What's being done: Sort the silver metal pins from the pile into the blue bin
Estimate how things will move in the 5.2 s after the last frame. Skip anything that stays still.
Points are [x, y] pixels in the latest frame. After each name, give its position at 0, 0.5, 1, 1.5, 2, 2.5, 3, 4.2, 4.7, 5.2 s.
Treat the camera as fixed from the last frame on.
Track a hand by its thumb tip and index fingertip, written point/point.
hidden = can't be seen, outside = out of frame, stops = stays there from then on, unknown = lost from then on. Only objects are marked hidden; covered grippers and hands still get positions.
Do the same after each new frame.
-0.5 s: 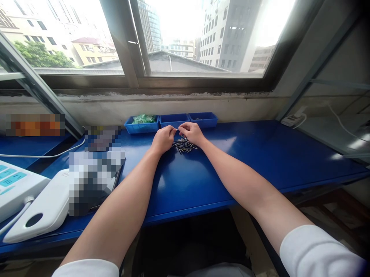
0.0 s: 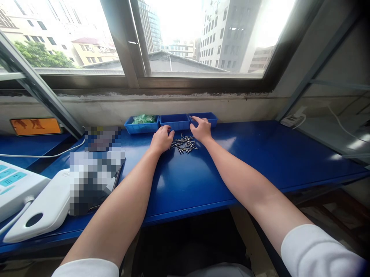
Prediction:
silver metal pin: hidden hidden hidden hidden [179, 138] [179, 132] [180, 129] hidden hidden hidden
left hand: [173, 131]/[172, 128] [175, 136]/[173, 134] [179, 138]/[175, 137] [177, 136]/[176, 136] [178, 138]/[179, 139] [180, 135]/[180, 134] [179, 132]/[180, 131] [174, 134]/[171, 131] [175, 137]/[171, 134] [176, 138]/[175, 138]
right hand: [192, 125]/[191, 118] [195, 132]/[198, 118] [193, 130]/[199, 117] [178, 140]/[179, 136] [180, 138]/[179, 139] [178, 127]/[181, 130] [179, 122]/[184, 130] [179, 131]/[182, 120] [180, 130]/[184, 120] [178, 139]/[179, 138]

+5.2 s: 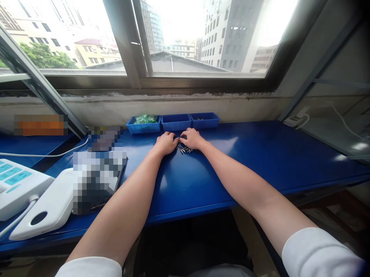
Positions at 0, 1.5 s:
silver metal pin: [179, 138] [179, 130]
left hand: [178, 138]/[176, 138] [177, 131]/[179, 133]
right hand: [180, 139]/[181, 138] [180, 129]/[182, 131]

